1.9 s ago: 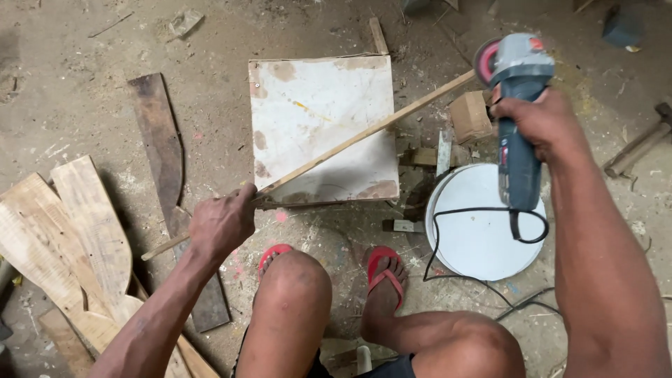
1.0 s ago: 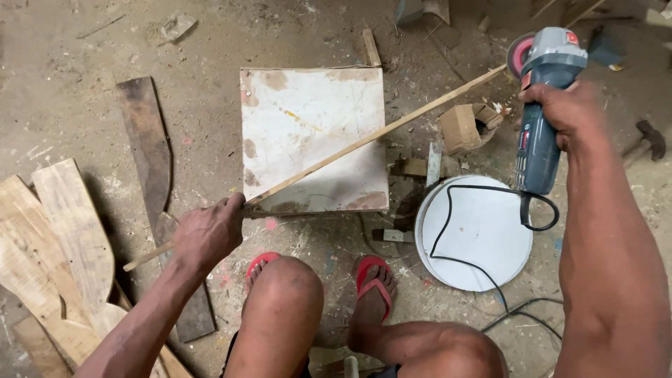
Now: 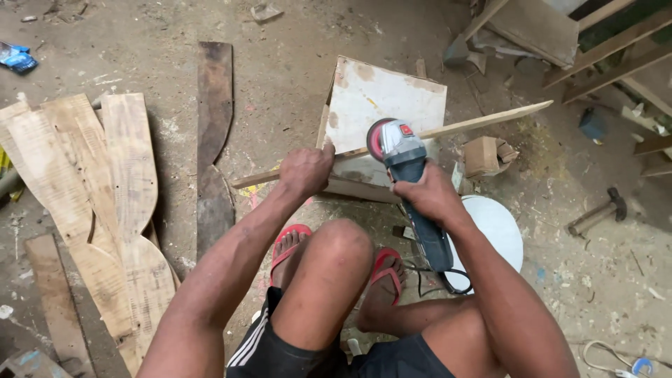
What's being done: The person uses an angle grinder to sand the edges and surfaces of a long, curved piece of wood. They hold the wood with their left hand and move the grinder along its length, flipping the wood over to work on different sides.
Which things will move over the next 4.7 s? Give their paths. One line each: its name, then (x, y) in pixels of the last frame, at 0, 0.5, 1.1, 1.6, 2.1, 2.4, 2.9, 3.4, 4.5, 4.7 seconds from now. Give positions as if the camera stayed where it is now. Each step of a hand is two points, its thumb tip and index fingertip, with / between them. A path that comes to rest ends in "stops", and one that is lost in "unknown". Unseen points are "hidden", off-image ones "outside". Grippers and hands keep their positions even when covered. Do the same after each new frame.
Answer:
blue and grey angle grinder: (414, 189) (499, 179) (467, 178) (469, 172) (431, 179) (391, 185) (361, 187) (415, 184) (373, 188) (362, 190)
pale curved wooden plank: (383, 147) (401, 143) (432, 131) (437, 128) (442, 121) (436, 123) (442, 123) (437, 123) (443, 124) (445, 125)
left hand: (319, 175)/(321, 157) (314, 173)/(318, 154) (328, 166)/(331, 157) (330, 161)/(332, 157) (329, 162)/(327, 158) (328, 163)/(326, 156) stops
right hand: (391, 192)/(406, 182) (485, 169)/(494, 171) (448, 175)/(462, 175) (448, 166)/(461, 170) (411, 179)/(423, 171) (368, 191)/(383, 185) (342, 195)/(356, 174) (393, 187)/(403, 185) (355, 198)/(370, 179) (341, 200)/(356, 179)

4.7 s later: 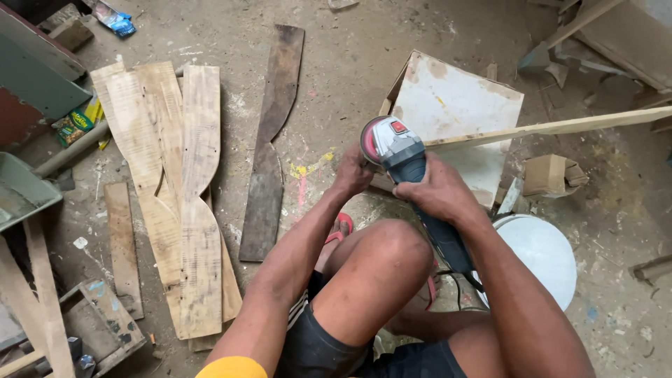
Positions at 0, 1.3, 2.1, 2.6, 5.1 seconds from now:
blue and grey angle grinder: (416, 187) (470, 184) (616, 215) outside (601, 315)
pale curved wooden plank: (514, 132) (522, 132) (441, 140) (381, 149) (157, 192)
left hand: (379, 159)/(380, 156) (380, 159)/(381, 156) (304, 176)/(302, 176) (246, 206)/(228, 191) (263, 209)/(259, 223)
right hand: (395, 193)/(411, 175) (448, 185)/(458, 183) (603, 201)/(602, 213) outside (619, 312)/(627, 288)

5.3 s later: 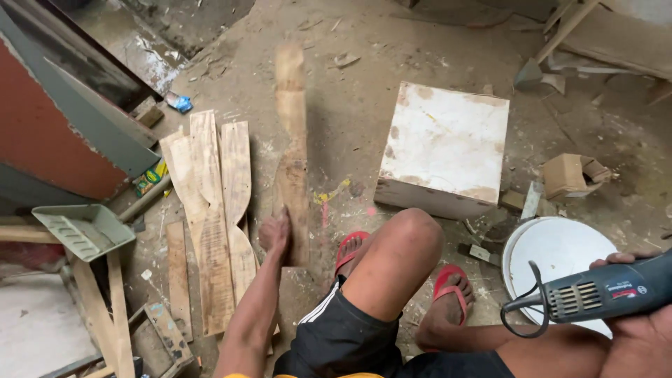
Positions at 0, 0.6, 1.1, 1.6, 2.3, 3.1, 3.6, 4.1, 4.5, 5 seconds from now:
blue and grey angle grinder: (630, 289) (621, 262) (580, 199) (465, 177) (494, 158) (463, 167) (502, 153) (473, 164) (465, 168) (557, 150)
darker brown curved wooden plank: (295, 152) (447, 161) (423, 155) (413, 160) (411, 157) stops
left hand: (284, 206)/(277, 227) (375, 154)/(354, 162) (419, 147)/(399, 124) (403, 156)/(392, 138) (404, 155)/(394, 136) (405, 155)/(393, 132) (408, 156)/(395, 133) (411, 157)/(397, 133) (413, 159)/(398, 134) (413, 156)/(402, 141)
right hand: (667, 259)/(652, 257) (623, 251)/(628, 247) (564, 191)/(583, 189) (445, 180)/(466, 173) (471, 155)/(497, 152) (438, 163)/(461, 160) (479, 148)/(504, 147) (444, 162)/(470, 157) (441, 163)/(469, 161) (533, 140)/(559, 145)

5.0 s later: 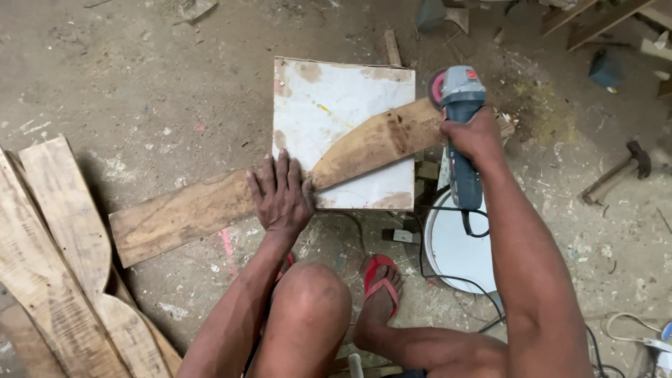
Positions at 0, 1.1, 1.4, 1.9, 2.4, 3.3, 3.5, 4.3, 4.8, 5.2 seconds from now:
blue and grey angle grinder: (463, 131) (497, 128) (460, 143) (440, 151) (491, 126) (493, 138) (473, 144) (379, 211) (424, 171) (395, 184)
left hand: (311, 179)/(293, 159) (314, 178)/(300, 162) (314, 179)/(299, 162) (315, 178)/(299, 163) (313, 181)/(300, 165) (311, 179)/(297, 165) (311, 180)/(295, 165) (303, 206)/(291, 162) (296, 217)/(291, 168) (295, 220)/(285, 169)
right hand: (438, 125)/(465, 122) (477, 125)/(495, 126) (435, 144)/(455, 134) (410, 156)/(434, 148) (473, 122)/(491, 122) (478, 125)/(489, 123) (450, 141)/(469, 137) (353, 217)/(383, 194) (397, 173)/(419, 167) (369, 189)/(397, 172)

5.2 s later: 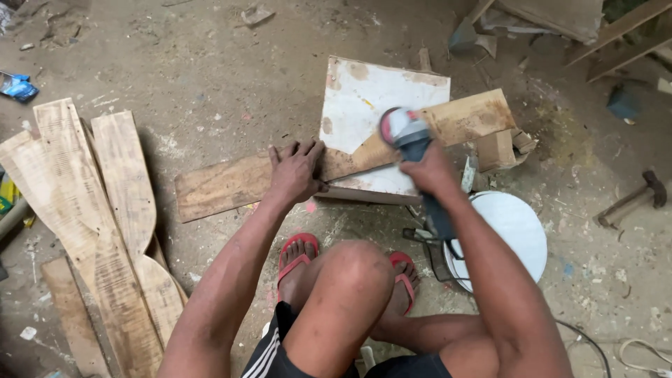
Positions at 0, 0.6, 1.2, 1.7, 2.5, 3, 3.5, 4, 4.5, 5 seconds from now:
blue and grey angle grinder: (420, 166) (426, 175) (465, 184) (409, 189) (424, 196) (433, 193) (465, 191) (514, 175) (500, 168) (491, 165)
darker brown curved wooden plank: (349, 162) (353, 159) (353, 163) (362, 160) stops
left hand: (326, 190)/(321, 143) (331, 189)/(327, 143) (327, 189)/(328, 145) (335, 187)/(333, 142) stops
right hand: (396, 167)/(422, 157) (400, 175)/(427, 165) (444, 181)/(466, 174) (385, 189)/(413, 174) (403, 196)/(435, 177) (412, 195)/(446, 175) (447, 185)/(487, 172) (496, 167)/(521, 164) (484, 163)/(510, 159) (474, 162)/(495, 156)

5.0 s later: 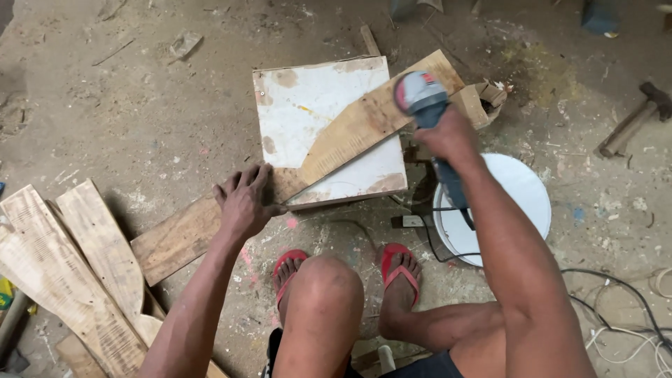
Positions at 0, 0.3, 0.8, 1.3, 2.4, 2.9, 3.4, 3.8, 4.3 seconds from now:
blue and grey angle grinder: (435, 134) (479, 118) (502, 117) (489, 125) (360, 189) (415, 162) (488, 113) (479, 113) (410, 137)
right hand: (414, 138)/(438, 123) (461, 117)/(477, 108) (486, 111)/(497, 113) (469, 123)/(490, 116) (341, 202)/(368, 173) (394, 167)/(423, 147) (472, 117)/(494, 108) (462, 115)/(475, 111) (386, 145)/(418, 124)

